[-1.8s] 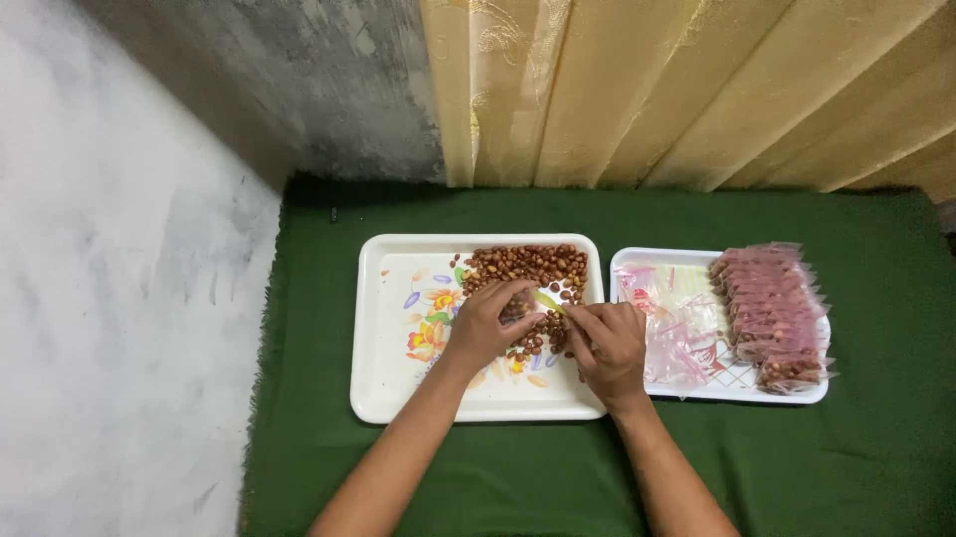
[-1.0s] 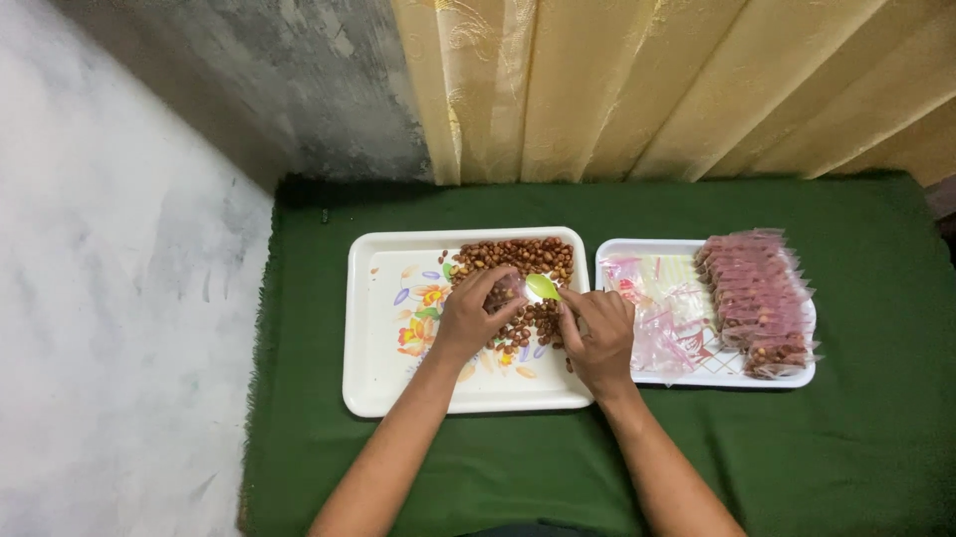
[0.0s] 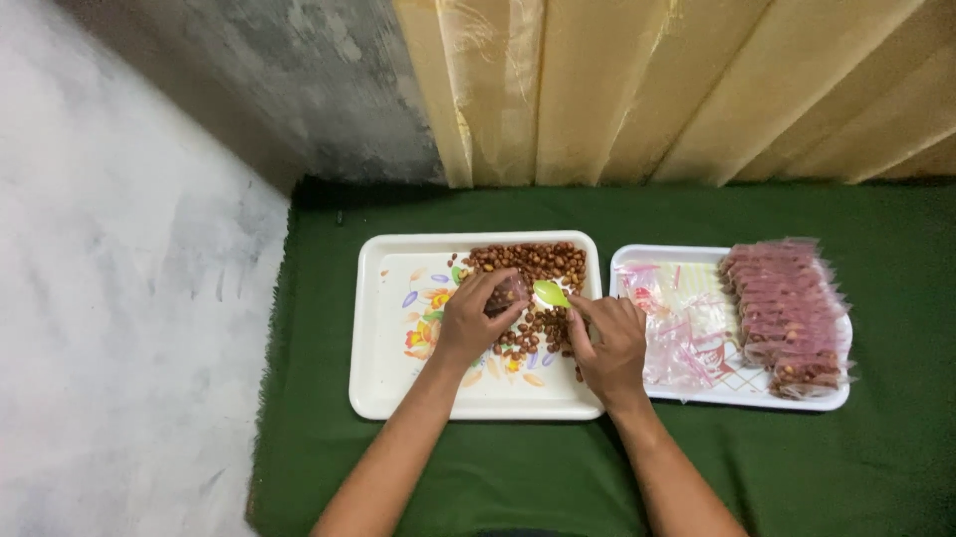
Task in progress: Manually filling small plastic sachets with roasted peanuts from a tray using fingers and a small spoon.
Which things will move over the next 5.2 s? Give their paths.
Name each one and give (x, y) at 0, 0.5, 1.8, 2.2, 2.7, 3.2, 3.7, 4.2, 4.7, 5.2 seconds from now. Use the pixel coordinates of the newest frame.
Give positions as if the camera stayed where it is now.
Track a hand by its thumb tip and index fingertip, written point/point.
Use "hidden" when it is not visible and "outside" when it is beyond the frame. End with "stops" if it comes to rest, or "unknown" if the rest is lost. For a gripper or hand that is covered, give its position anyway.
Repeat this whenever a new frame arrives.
small green plastic spoon: (557, 297) (554, 296) (571, 311) (557, 321) (570, 316) (538, 295) (539, 296) (541, 314) (537, 315) (540, 286)
clear sachet of peanuts: (506, 292) (507, 297) (506, 293) (505, 291) (505, 300) (502, 300) (495, 295) (481, 273) (470, 274) (480, 293)
left hand: (524, 301)/(515, 271) (526, 307)/(520, 275) (525, 302)/(519, 270) (524, 302)/(518, 270) (525, 305)/(521, 276) (521, 311)/(519, 280) (526, 308)/(517, 277) (508, 285)/(492, 251) (484, 267)/(481, 248) (504, 309)/(492, 270)
right hand: (571, 311)/(567, 299) (565, 310)/(565, 298) (582, 323)/(581, 313) (567, 337)/(566, 329) (584, 330)/(581, 320) (557, 311)/(548, 299) (559, 315)/(553, 300) (553, 329)/(551, 317) (549, 329)/(548, 318) (554, 300)/(553, 290)

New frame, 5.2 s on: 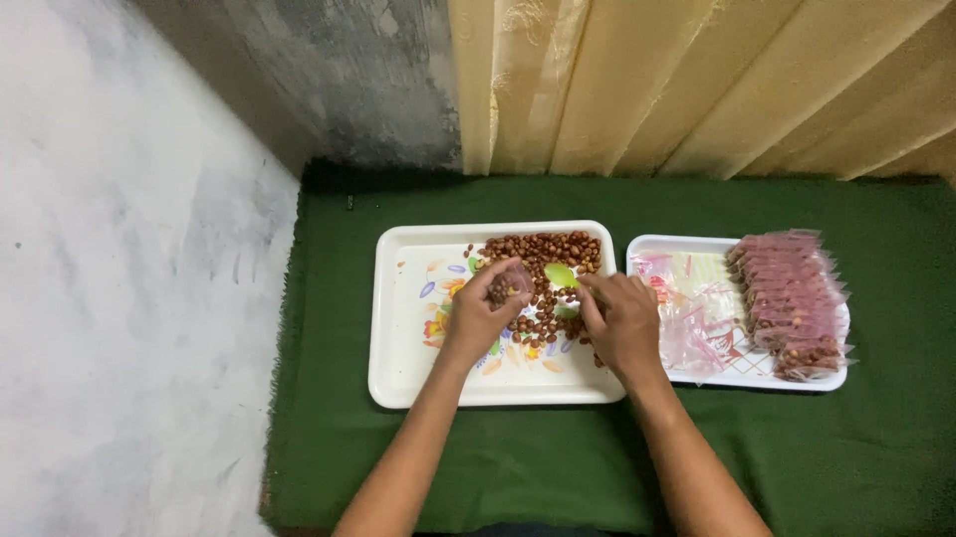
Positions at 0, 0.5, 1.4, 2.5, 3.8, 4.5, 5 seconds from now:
small green plastic spoon: (566, 277) (563, 285) (565, 287) (571, 275) (567, 267) (557, 281) (572, 297)
left hand: (533, 301)/(519, 261) (534, 301)/(525, 261) (531, 295)/(521, 260) (540, 303)/(533, 266) (529, 291)/(515, 258) (540, 305)/(530, 267) (517, 284)/(505, 252)
right hand: (580, 292)/(579, 282) (577, 301)/(573, 291) (580, 301)/(575, 293) (592, 286)/(579, 280) (583, 279)/(576, 269) (573, 293)/(567, 283) (592, 311)/(581, 301)

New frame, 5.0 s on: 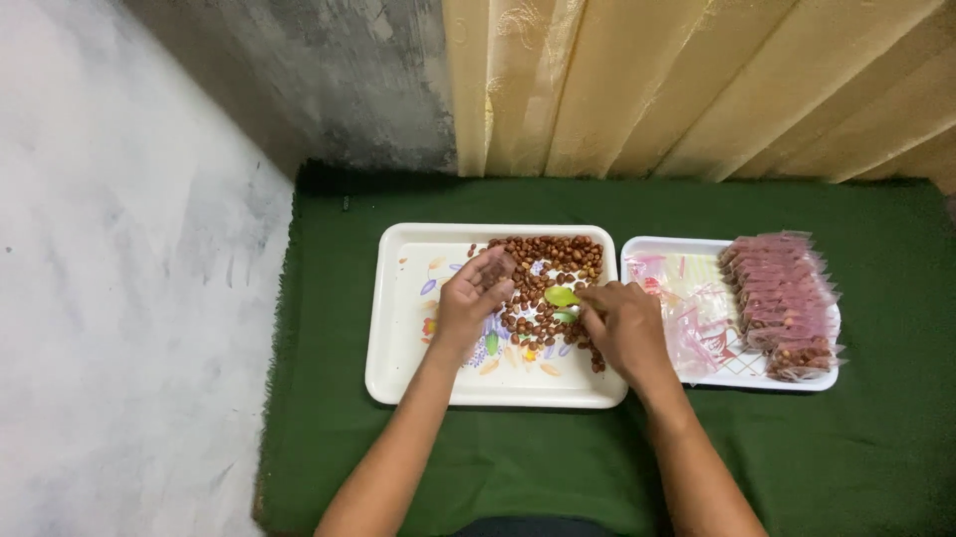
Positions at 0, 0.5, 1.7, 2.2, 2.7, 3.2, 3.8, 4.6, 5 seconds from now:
clear sachet of peanuts: (494, 274) (535, 301) (556, 309) (564, 313) (561, 310) (561, 323) (569, 325) (795, 342) (811, 355)
left hand: (514, 283)/(502, 251) (554, 315)/(545, 271) (549, 295)/(561, 293) (560, 304)/(571, 300) (554, 299)/(563, 294) (566, 309)/(567, 301) (573, 311)/(572, 303) (718, 343)/(719, 330) (767, 342)/(757, 338)
right hand: (587, 311)/(577, 301) (565, 305)/(561, 287) (578, 327)/(586, 276) (581, 314)/(591, 280) (579, 319)/(586, 278) (570, 319)/(570, 287) (578, 321)/(577, 316) (811, 337)/(812, 328) (837, 355)/(834, 341)

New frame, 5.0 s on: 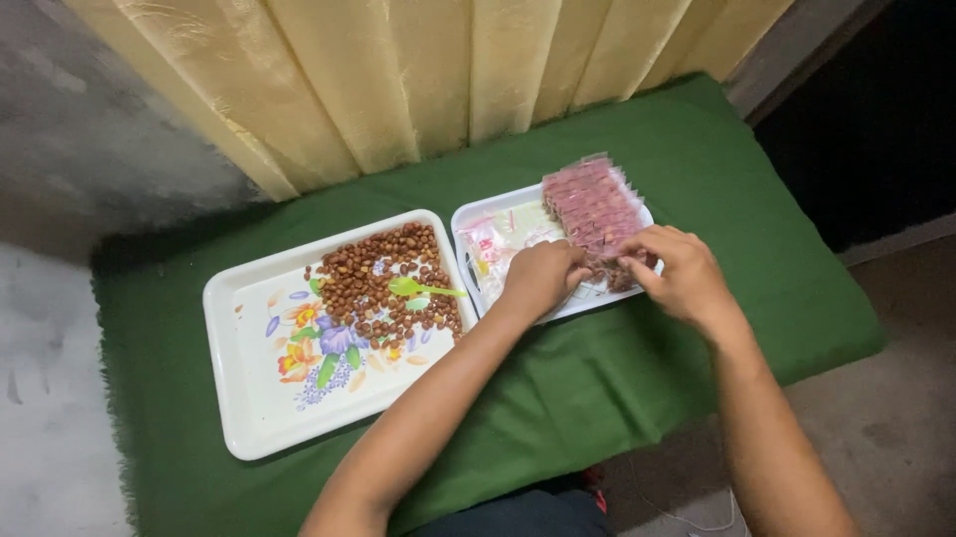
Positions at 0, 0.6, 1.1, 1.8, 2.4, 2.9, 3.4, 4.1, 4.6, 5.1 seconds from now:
clear sachet of peanuts: (614, 273) (619, 273) (598, 278) (602, 280) (601, 280) (601, 276) (605, 280) (617, 276) (636, 276) (636, 276)
left hand: (583, 273)/(578, 271) (603, 281)/(577, 252) (589, 298)/(567, 273) (592, 295)/(569, 275) (591, 294)/(574, 277) (598, 290)/(577, 277) (574, 291)/(557, 284) (542, 245)/(537, 244) (506, 273)/(489, 243) (474, 273)/(467, 253)
right hand: (627, 266)/(619, 256) (629, 264)/(621, 254) (609, 275)/(604, 271) (613, 274)/(611, 270) (609, 272)/(606, 271) (620, 273)/(614, 268) (604, 278)/(604, 260) (586, 276)/(585, 264) (540, 299)/(534, 283) (524, 298)/(528, 290)

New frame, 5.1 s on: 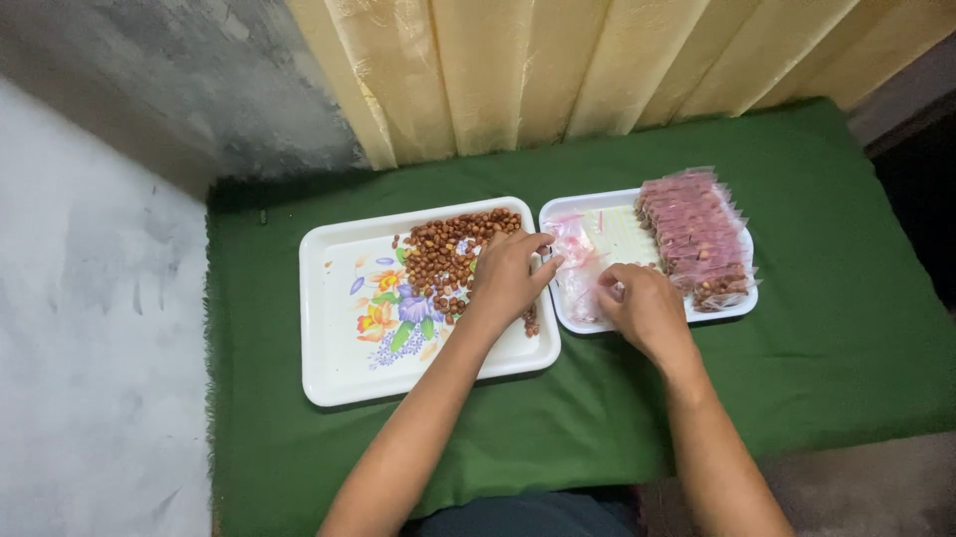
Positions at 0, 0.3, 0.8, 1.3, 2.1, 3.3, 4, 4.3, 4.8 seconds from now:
empty clear plastic sachet: (586, 274) (590, 269) (555, 268) (496, 273) (493, 287) (478, 304) (469, 299) (446, 291) (431, 286)
left hand: (556, 264)/(551, 244) (556, 268)/(560, 249) (537, 277)/(536, 257) (481, 276)/(475, 240) (503, 307)/(494, 268) (495, 314)/(494, 281) (489, 311)/(482, 272) (475, 305)/(460, 266) (460, 294)/(441, 262)
right hand: (601, 297)/(605, 290) (622, 273)/(621, 268) (570, 266)/(565, 264) (516, 277)/(512, 279) (517, 280)/(509, 272) (494, 307)/(492, 308) (488, 302)/(484, 298) (502, 298)/(495, 281) (508, 281)/(505, 274)

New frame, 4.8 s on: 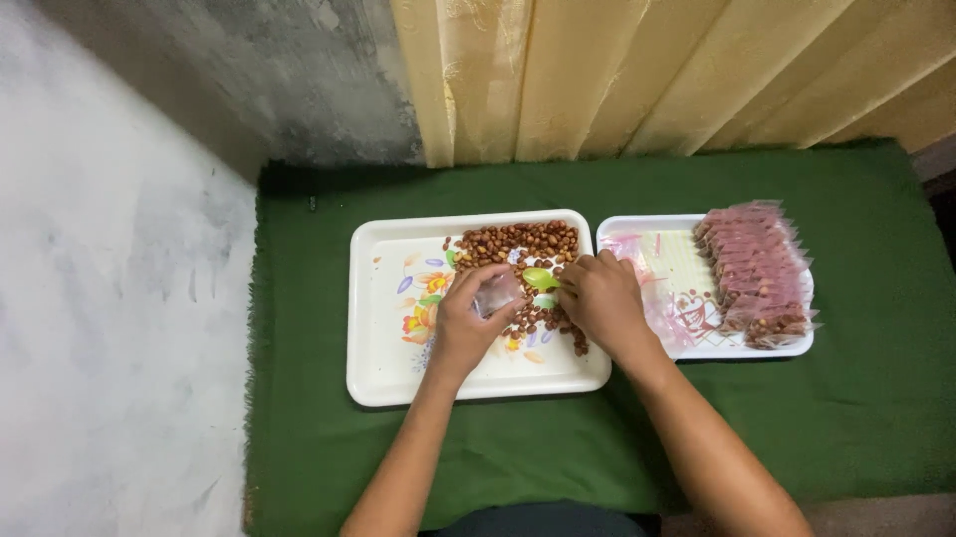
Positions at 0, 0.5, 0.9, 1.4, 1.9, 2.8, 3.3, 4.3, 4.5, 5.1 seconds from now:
small green plastic spoon: (547, 279) (491, 351) (473, 335) (532, 289) (546, 307) (566, 315) (583, 339) (553, 345) (546, 351) (559, 316)
empty clear plastic sachet: (496, 292) (461, 279) (442, 281) (444, 281) (467, 296) (507, 302) (512, 303) (510, 293) stops
left hand: (525, 303)/(508, 269) (490, 279)/(475, 256) (469, 279)/(452, 255) (471, 280)/(450, 257) (491, 292)/(472, 268) (533, 306)/(519, 277) (539, 315)/(523, 278) (538, 300)/(520, 272) stops
right hand: (565, 291)/(562, 284) (515, 363)/(516, 364) (494, 347)/(492, 340) (545, 305)/(548, 299) (564, 319)/(560, 309) (593, 315)/(582, 311) (610, 338)/(601, 336) (577, 356)/(565, 347) (563, 359)/(562, 352) (575, 330)/(576, 320)

